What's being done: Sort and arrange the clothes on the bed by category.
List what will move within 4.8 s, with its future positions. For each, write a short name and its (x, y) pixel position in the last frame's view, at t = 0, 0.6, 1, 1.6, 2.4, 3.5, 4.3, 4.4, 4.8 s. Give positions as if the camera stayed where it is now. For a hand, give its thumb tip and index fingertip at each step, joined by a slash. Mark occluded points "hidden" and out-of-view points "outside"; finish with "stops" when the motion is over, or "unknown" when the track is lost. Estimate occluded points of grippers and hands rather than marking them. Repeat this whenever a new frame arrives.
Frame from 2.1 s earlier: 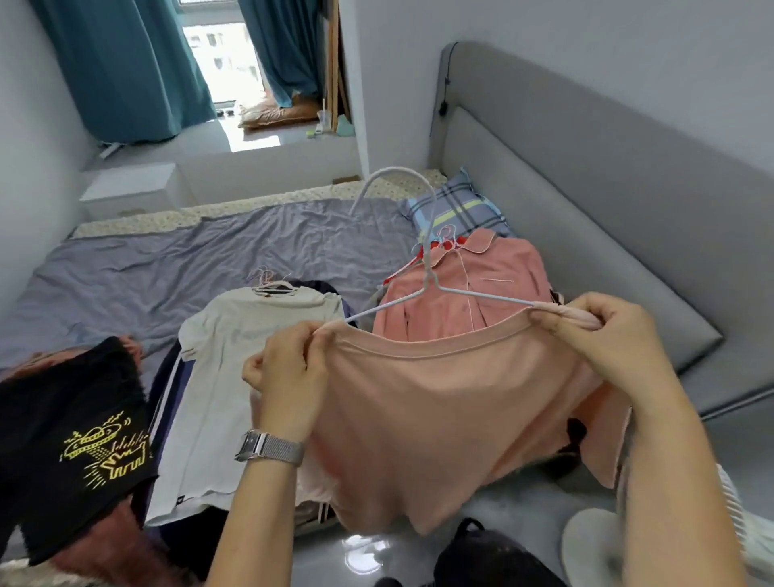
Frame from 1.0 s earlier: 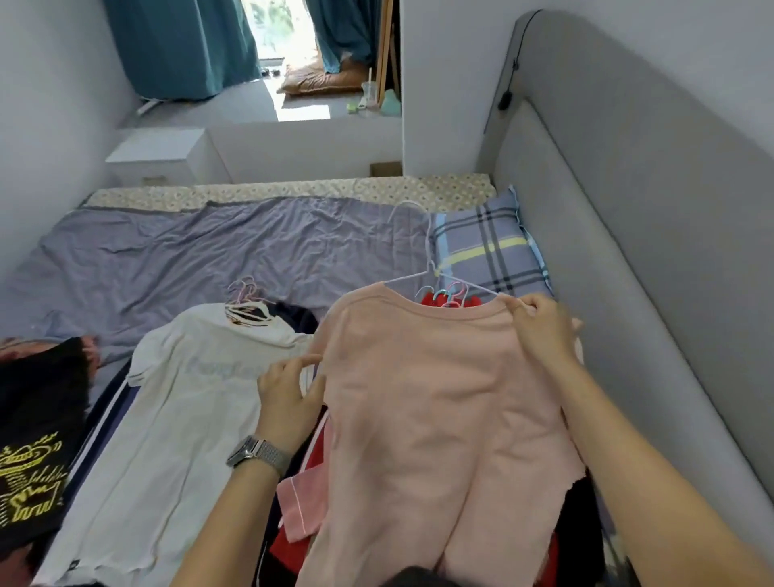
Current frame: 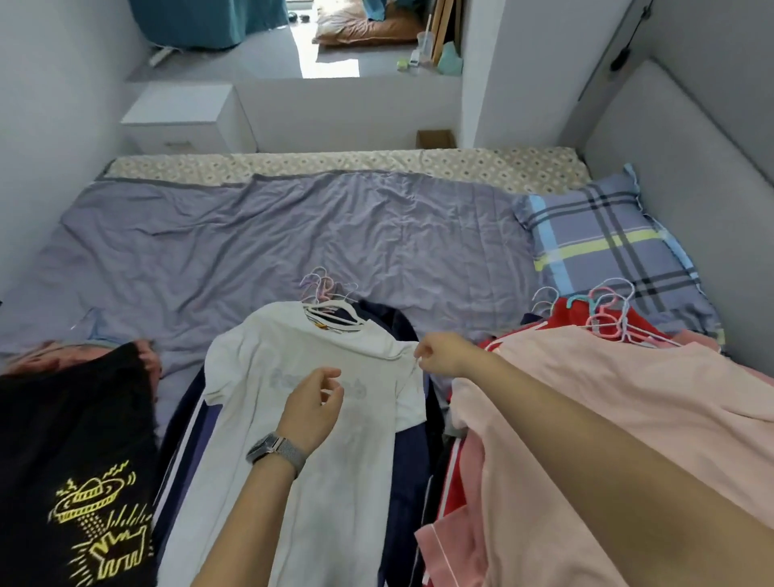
white lettered T-shirt on hanger: (308, 448) (308, 448) (316, 419) (317, 438) outside outside (689, 501) (671, 482) (613, 466)
left hand: (338, 384)/(340, 371) (273, 365)/(272, 356) (266, 360)/(269, 355) (269, 328)/(264, 321) outside outside (718, 360)/(684, 343) (689, 362)/(660, 348) (595, 387)/(589, 384)
right hand: (424, 358)/(415, 353) (372, 340)/(373, 316) (358, 333)/(366, 343) (391, 351)/(423, 375) outside unknown

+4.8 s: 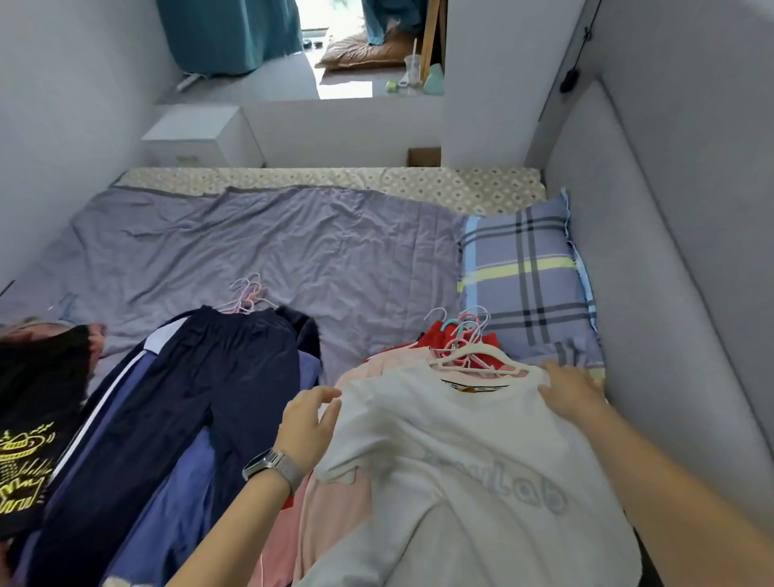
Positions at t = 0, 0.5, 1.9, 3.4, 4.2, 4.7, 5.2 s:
white lettered T-shirt on hanger: (472, 496) (456, 458) stops
navy pants on white hanger: (187, 411) (187, 411) (187, 411) (175, 398) outside outside outside
left hand: (336, 401)/(343, 398) (277, 432)/(280, 404) outside/(8, 386) (111, 344)/(112, 324) outside outside outside
right hand: (542, 388)/(543, 369) (408, 376)/(406, 353) (147, 397)/(170, 381) (187, 351)/(204, 369) outside outside outside

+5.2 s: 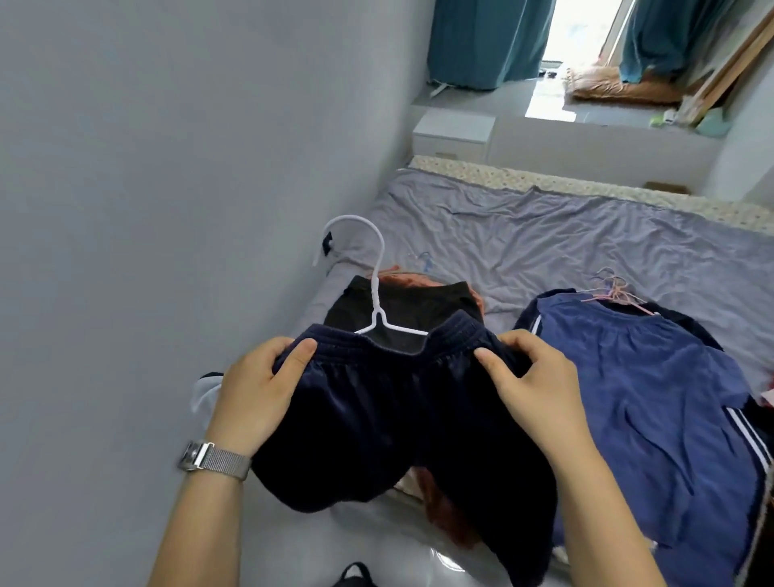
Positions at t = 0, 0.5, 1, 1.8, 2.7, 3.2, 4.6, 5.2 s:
navy pants on white hanger: (405, 424) (382, 344) (392, 313) (393, 338) stops
blue pants on pink hanger: (653, 411) (653, 411) (653, 411) (653, 411) (653, 411) (653, 411) (647, 401) (760, 391)
left hand: (310, 334)/(313, 361) (330, 244)/(327, 258) (376, 198)/(365, 210) (412, 274)/(420, 262) (608, 350)/(598, 329) (654, 343)/(635, 321) (641, 338)/(628, 321) (729, 299)/(726, 300)
right hand: (476, 349)/(486, 354) (439, 274)/(442, 275) (441, 249)/(463, 232) (457, 317)/(462, 314) (721, 406)/(730, 396) (761, 386)/(760, 376) (684, 323)/(701, 338) outside

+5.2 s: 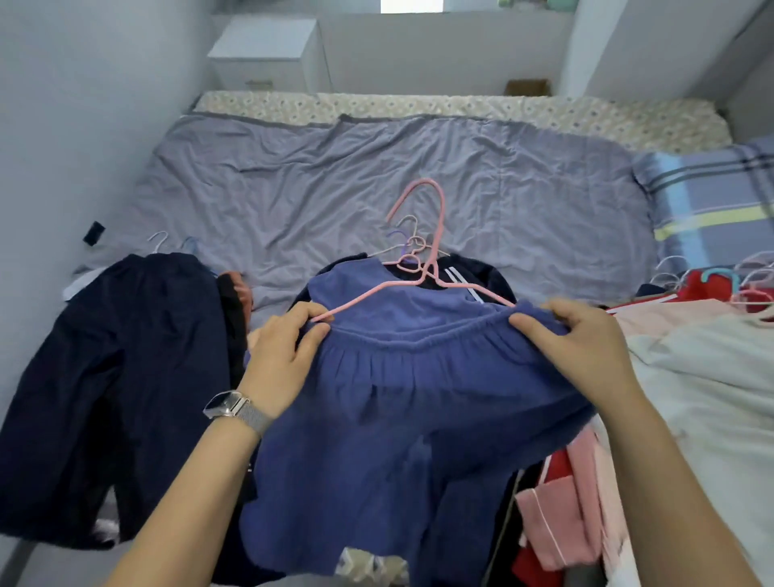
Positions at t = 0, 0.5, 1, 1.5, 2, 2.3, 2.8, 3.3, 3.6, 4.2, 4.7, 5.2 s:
blue pants on pink hanger: (405, 430) outside outside outside outside outside outside (124, 371) (131, 363) stops
left hand: (323, 322)/(331, 320) outside unknown
right hand: (513, 316)/(544, 342) outside unknown

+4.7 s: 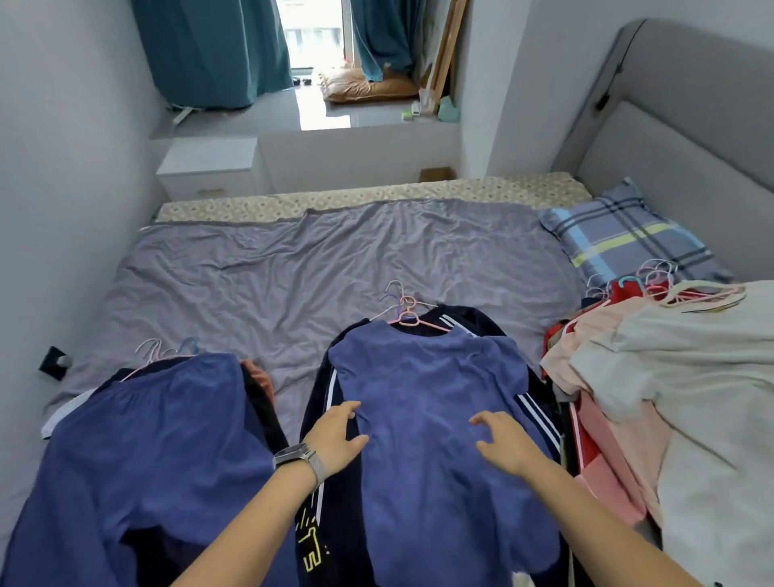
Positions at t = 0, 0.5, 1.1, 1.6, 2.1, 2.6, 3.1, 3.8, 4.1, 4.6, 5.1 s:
blue top on pink hanger: (441, 454) (441, 454) (422, 433) (460, 423) (515, 525) outside outside outside outside outside outside
left hand: (367, 434)/(359, 399) (444, 382)/(416, 362) (430, 388)/(409, 376) (435, 336)/(401, 326) (497, 510)/(515, 490) unknown
right hand: (477, 445)/(470, 424) (510, 379)/(509, 372) (450, 347)/(453, 338) (504, 318)/(508, 321) (670, 417)/(667, 409) outside unknown

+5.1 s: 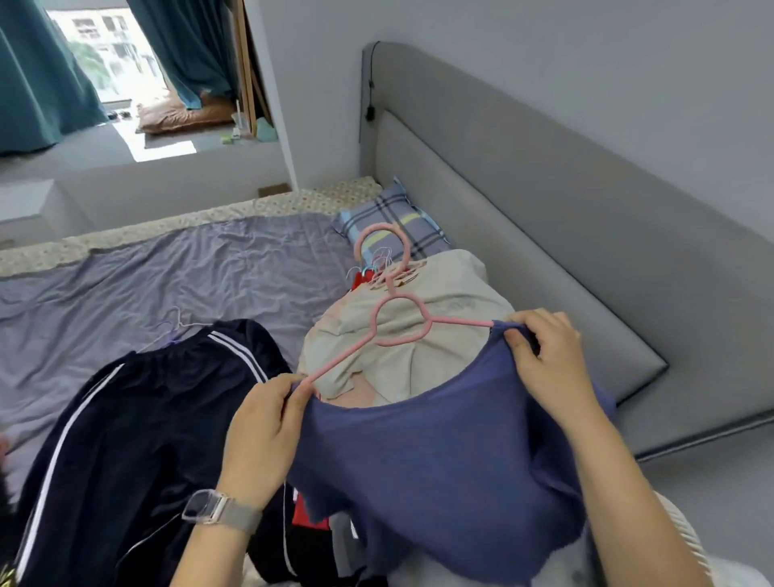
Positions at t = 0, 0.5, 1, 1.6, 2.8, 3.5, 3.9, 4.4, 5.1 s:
blue top on pink hanger: (453, 466) (433, 387) (431, 387) (427, 372) stops
dark white-striped track pants on purple hanger: (145, 448) (145, 448) (145, 448) (145, 448) (145, 448) (145, 448) (165, 411) (132, 429) outside
left hand: (306, 382)/(316, 397) (326, 299)/(322, 275) (332, 320)/(329, 309) (292, 339)/(288, 328) (103, 389)/(105, 379) (148, 389)/(153, 376) (129, 395)/(130, 383) (57, 404)/(42, 397) outside
right hand: (509, 328)/(493, 329) (493, 233)/(485, 232) (458, 254)/(461, 258) (337, 296)/(326, 300) (220, 386)/(225, 369) (229, 351)/(231, 325) (185, 334)/(204, 344) (150, 362)/(190, 360) outside/(12, 441)

